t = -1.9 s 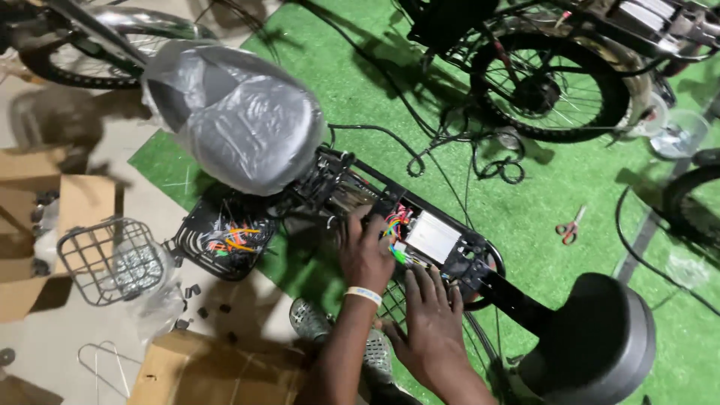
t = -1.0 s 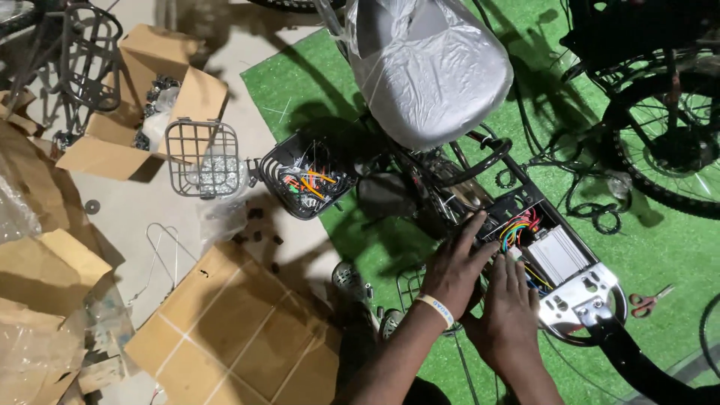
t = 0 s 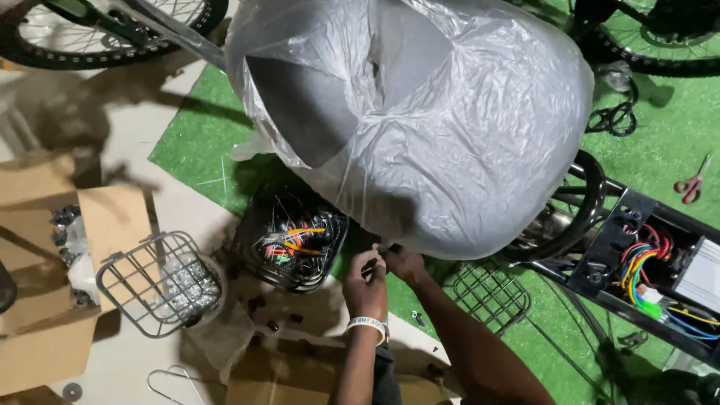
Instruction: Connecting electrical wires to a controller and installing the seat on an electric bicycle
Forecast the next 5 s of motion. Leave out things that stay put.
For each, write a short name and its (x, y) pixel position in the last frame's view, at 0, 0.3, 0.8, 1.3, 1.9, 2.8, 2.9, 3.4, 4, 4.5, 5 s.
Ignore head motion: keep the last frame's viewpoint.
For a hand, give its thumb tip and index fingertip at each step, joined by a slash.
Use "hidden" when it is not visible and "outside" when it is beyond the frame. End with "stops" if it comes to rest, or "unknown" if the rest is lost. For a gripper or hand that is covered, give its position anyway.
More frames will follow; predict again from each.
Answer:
dark grey rectangular seat cushion: (411, 252) (427, 273) outside outside outside (698, 394) outside outside outside outside outside
left hand: (385, 258)/(380, 249) (362, 261)/(351, 254) (590, 373)/(504, 285) outside (701, 314)/(674, 324) unknown
right hand: (384, 247)/(384, 245) (411, 276)/(429, 265) outside outside outside outside outside outside outside outside outside

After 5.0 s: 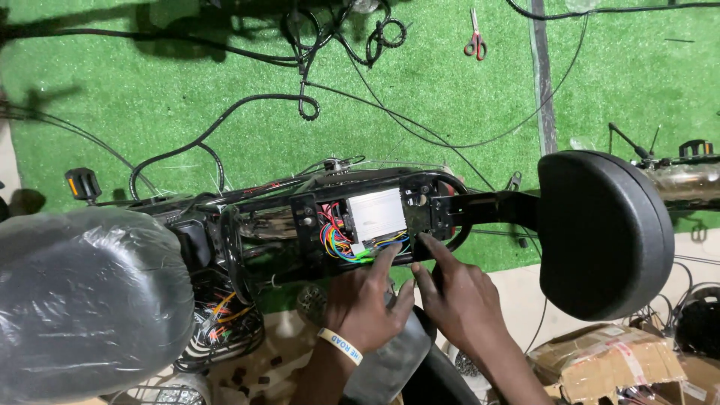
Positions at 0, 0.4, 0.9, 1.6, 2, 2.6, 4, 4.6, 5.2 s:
dark grey rectangular seat cushion: (389, 366) (389, 366) (429, 301) (391, 210) (392, 210) (384, 206) (343, 218) (353, 206) (333, 207)
left hand: (411, 283)/(401, 244) (407, 273)/(394, 259) (269, 246)/(283, 248) (279, 236)/(274, 246) (281, 243)/(259, 241) (304, 228)/(251, 218) (298, 228)/(262, 221) (298, 213)/(251, 200) (297, 219)/(254, 211)
right hand: (416, 267)/(420, 235) (427, 269)/(416, 234) (538, 299)/(485, 269) (452, 247)/(456, 236) (462, 234)/(472, 216) (455, 230)/(478, 224) (459, 230)/(481, 224) (454, 234)/(476, 223) (401, 178)/(425, 157)

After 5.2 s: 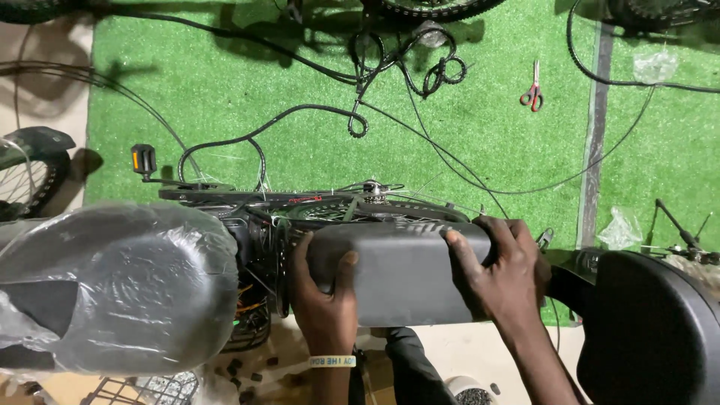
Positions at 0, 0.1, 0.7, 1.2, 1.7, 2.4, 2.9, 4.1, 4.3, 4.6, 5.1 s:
dark grey rectangular seat cushion: (405, 273) (407, 276) (400, 276) (392, 274) (392, 276) (377, 282) (385, 288) (379, 276) (389, 272) (404, 272) (409, 274)
left hand: (349, 258)/(310, 239) (348, 253)/(310, 233) (345, 260)/(313, 237) (322, 248)/(310, 236) (325, 251)/(302, 235) (319, 278)/(290, 260) (326, 280)/(294, 257) (311, 288)/(284, 269) (304, 322)/(294, 306) (299, 310)/(323, 285) (304, 306)/(315, 290)
right hand: (455, 239)/(479, 220) (454, 240)/(478, 221) (458, 244)/(476, 225) (451, 240)/(466, 224) (354, 330)/(349, 231) (348, 319)/(309, 241) (363, 330)/(321, 245) (355, 324)/(328, 235) (352, 329)/(334, 239) (354, 337)/(330, 247) (346, 261)/(375, 229)

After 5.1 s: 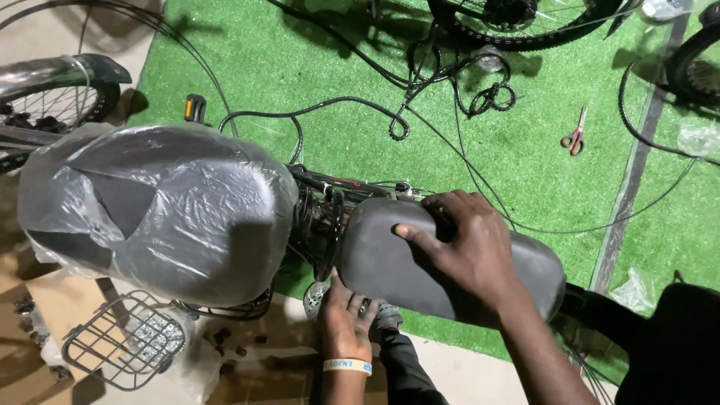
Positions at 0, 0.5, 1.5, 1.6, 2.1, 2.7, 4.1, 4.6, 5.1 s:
dark grey rectangular seat cushion: (450, 264) (440, 259) (443, 255) (447, 259) (472, 260) (475, 263) (465, 261) (485, 277) (465, 291)
left hand: (333, 274)/(342, 264) (363, 279)/(359, 281) (386, 216)/(340, 201) (385, 215)/(347, 200) (434, 195)/(407, 185) (426, 206)/(410, 200) (413, 200)/(369, 194) (423, 232)/(386, 208) (415, 253)/(385, 226)
right hand: (400, 232)/(430, 211) (401, 294)/(418, 208) (442, 327)/(445, 215) (442, 323)/(456, 217) (500, 261)/(542, 224) (522, 257)/(549, 227) (527, 239)/(533, 233) (552, 243)/(558, 241) (511, 285)/(541, 256)

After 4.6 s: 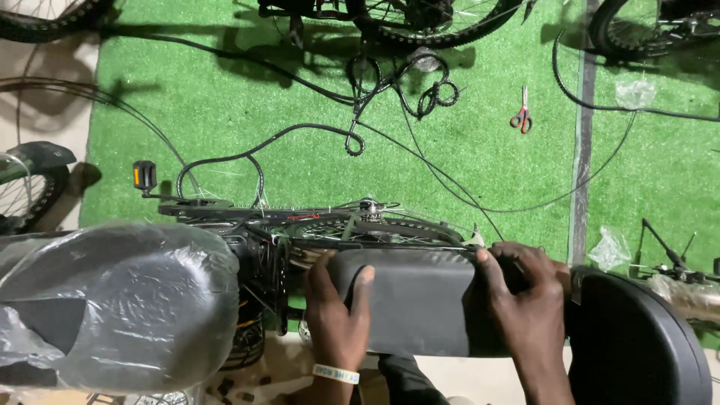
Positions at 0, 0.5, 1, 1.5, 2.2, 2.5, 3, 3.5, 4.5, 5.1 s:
dark grey rectangular seat cushion: (430, 303) (416, 322) (411, 292) (409, 292) (409, 288) (400, 293) (408, 291) (409, 290) (395, 285) (390, 281)
left hand: (366, 271)/(329, 253) (363, 292)/(333, 270) (359, 262)/(331, 253) (341, 252)/(321, 255) (328, 253)/(313, 249) (323, 260)/(311, 260) (330, 252)/(322, 257) (332, 246)/(328, 261) (318, 232)/(306, 248) (342, 242)/(340, 231)
right hand: (483, 257)/(490, 252) (454, 305)/(475, 272) (448, 273)/(469, 245) (443, 272)/(464, 246) (481, 254)/(482, 241) (478, 243)/(480, 244) (486, 247)/(480, 247) (488, 244)/(479, 256) (465, 231)/(461, 239) (426, 266)/(446, 231)

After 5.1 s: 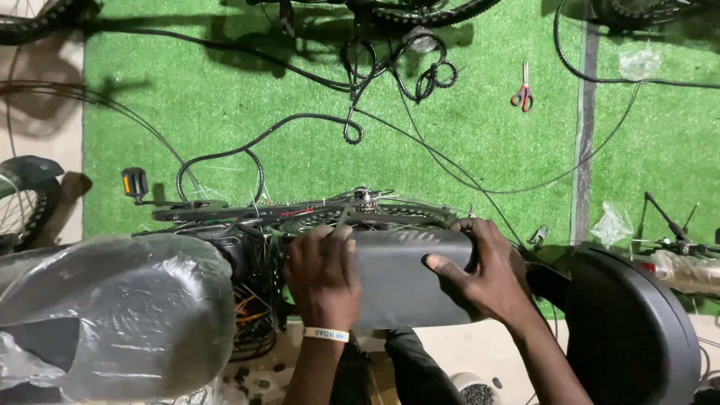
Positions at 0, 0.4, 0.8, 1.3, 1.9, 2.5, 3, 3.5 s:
dark grey rectangular seat cushion: (396, 278) (403, 281) (407, 284) (412, 280) (418, 289) (414, 281) (414, 281) hidden
left hand: (347, 246)/(344, 234) (337, 274)/(302, 255) (339, 283)/(306, 264) (355, 298)/(301, 267) (334, 364)/(308, 325) (334, 368)/(303, 331) (344, 359)/(324, 344) (347, 314)/(340, 308)
right hand: (431, 264)/(450, 227) (458, 250)/(474, 237) (479, 268)/(487, 250) (397, 283)/(419, 240) (299, 306)/(313, 258) (333, 359)/(329, 315) (374, 357)/(365, 343) (387, 279)/(376, 266)

